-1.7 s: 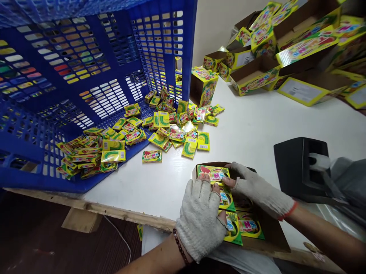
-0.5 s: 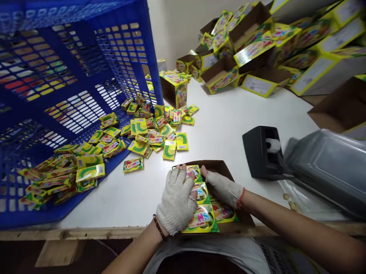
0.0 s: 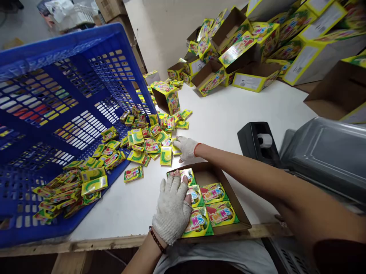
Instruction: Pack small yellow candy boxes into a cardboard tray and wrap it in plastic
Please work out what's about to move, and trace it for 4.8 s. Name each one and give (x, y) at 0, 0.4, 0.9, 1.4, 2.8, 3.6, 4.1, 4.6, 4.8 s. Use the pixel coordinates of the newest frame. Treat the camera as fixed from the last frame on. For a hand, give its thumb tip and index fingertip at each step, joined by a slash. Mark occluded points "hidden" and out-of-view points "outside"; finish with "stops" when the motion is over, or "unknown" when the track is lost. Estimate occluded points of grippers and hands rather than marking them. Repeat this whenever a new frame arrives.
small yellow candy box: (177, 146) (197, 136) (204, 173) (203, 175) (202, 176) (203, 179) stops
small yellow candy box: (166, 156) (166, 156) (166, 156) (166, 156) (166, 156) (166, 156) (166, 156) (167, 152) (161, 148)
left hand: (185, 194)/(187, 177) (186, 193)/(187, 179) (186, 193)/(187, 179) (187, 193)/(187, 178) (187, 195)/(186, 178) (182, 192)/(177, 174) (173, 180)/(169, 167) (171, 161)/(164, 154) (164, 154)/(163, 150)
right hand: (182, 158)/(174, 143) (197, 136)/(197, 132) (204, 174)/(202, 161) (211, 172)/(209, 171) (212, 189)/(204, 176) (212, 199)/(208, 188) (187, 178)/(183, 172) (201, 172)/(198, 161) (206, 168)/(194, 159)

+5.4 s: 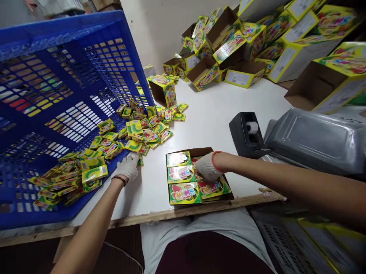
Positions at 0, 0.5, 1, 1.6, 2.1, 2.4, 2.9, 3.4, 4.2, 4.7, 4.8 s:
small yellow candy box: (198, 172) (209, 191) (212, 192) stops
small yellow candy box: (136, 161) (149, 157) (195, 160) (201, 171) (205, 174) stops
small yellow candy box: hidden hidden (127, 147) (128, 145) (133, 139) (159, 137) (203, 152) (200, 157) (197, 161) stops
small yellow candy box: hidden hidden hidden hidden hidden hidden (160, 149) (160, 149) (165, 151) (162, 149) (183, 166)
left hand: (135, 167)/(138, 155) (152, 163)/(147, 152) (186, 172)/(194, 151) (130, 147)/(123, 144) (138, 141)/(132, 138) (157, 150)/(153, 136) (185, 162)/(187, 142) (187, 170)/(183, 154) (161, 154)/(168, 147) (166, 146)/(172, 150) (186, 157)/(192, 163)
right hand: (209, 182)/(210, 183) (216, 195)/(200, 185) (197, 153)/(193, 156) (208, 175)/(203, 170) (197, 163)/(198, 166) (181, 126)/(178, 134) (208, 154)/(207, 152) unknown

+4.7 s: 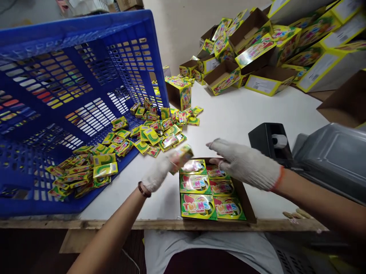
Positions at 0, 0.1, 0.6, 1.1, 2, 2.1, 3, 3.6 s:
small yellow candy box: (181, 158) (205, 180) (227, 198) (225, 207) (230, 208) stops
small yellow candy box: hidden hidden hidden (193, 151) (219, 144) (218, 149) (218, 184) (221, 186)
small yellow candy box: hidden hidden hidden hidden hidden hidden (182, 143) (211, 157)
left hand: (184, 154)/(187, 157) (208, 170)/(211, 176) (171, 146)/(168, 138) (190, 160)/(186, 142) (213, 157)/(206, 141) (200, 150)/(196, 136) (172, 135)/(188, 140) (205, 152)/(204, 156)
right hand: (215, 160)/(204, 154) (218, 173)/(208, 170) (239, 201)/(229, 196) (226, 206)/(222, 203) unknown

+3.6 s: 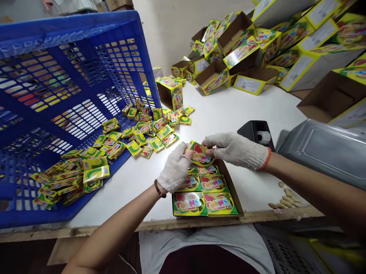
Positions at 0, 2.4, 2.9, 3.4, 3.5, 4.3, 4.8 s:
small yellow candy box: (200, 155) (207, 167) (207, 167) (207, 167) (207, 167) (207, 167) hidden
small yellow candy box: hidden (187, 155) (189, 156) (216, 196) (216, 199) (221, 202) (221, 202)
small yellow candy box: hidden hidden hidden hidden hidden (170, 153) (212, 179)
left hand: (194, 150)/(194, 153) (175, 154)/(181, 158) (180, 150)/(183, 154) (157, 150)/(155, 144) (146, 151)/(143, 143) (162, 155)/(163, 152) (142, 156)/(147, 149)
right hand: (208, 149)/(204, 149) (214, 173)/(208, 173) (210, 163)/(200, 159) (226, 193)/(216, 194) (222, 194)/(212, 192) (203, 168)/(195, 159) (212, 172)/(211, 174)

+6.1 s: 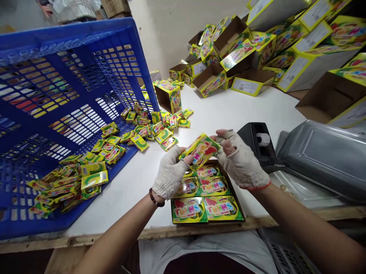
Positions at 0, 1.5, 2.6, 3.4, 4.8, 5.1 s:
small yellow candy box: (201, 151) (204, 169) (208, 170) (208, 170) (208, 170) hidden
small yellow candy box: (169, 143) (171, 144) (217, 199) (217, 210) (222, 210) (222, 210)
small yellow candy box: (164, 135) (164, 135) (164, 135) (181, 147) (209, 187) (214, 186)
small yellow candy box: hidden hidden hidden hidden (166, 141) (205, 158)
left hand: (196, 156)/(195, 155) (168, 151)/(166, 148) (171, 159)/(165, 146) (175, 152)/(177, 143) (166, 144)/(167, 142) (199, 162)/(195, 160)

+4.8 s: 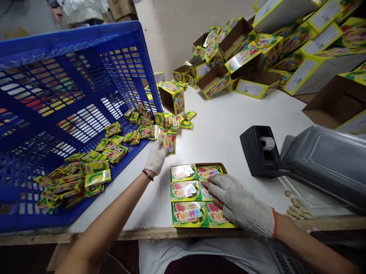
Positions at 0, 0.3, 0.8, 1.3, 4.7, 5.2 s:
small yellow candy box: (169, 142) (207, 161) (208, 171) (207, 172) hidden hidden
clear plastic tray cover: (331, 161) (331, 161) (331, 161) (331, 161) outside (300, 167)
left hand: (168, 146)/(169, 144) (201, 165)/(197, 163) (188, 165)/(189, 162) (204, 180)/(200, 162) unknown
right hand: (212, 196)/(203, 186) (212, 171)/(205, 159) (206, 164)/(199, 164) (204, 166)/(200, 160) (298, 137)/(300, 143) unknown

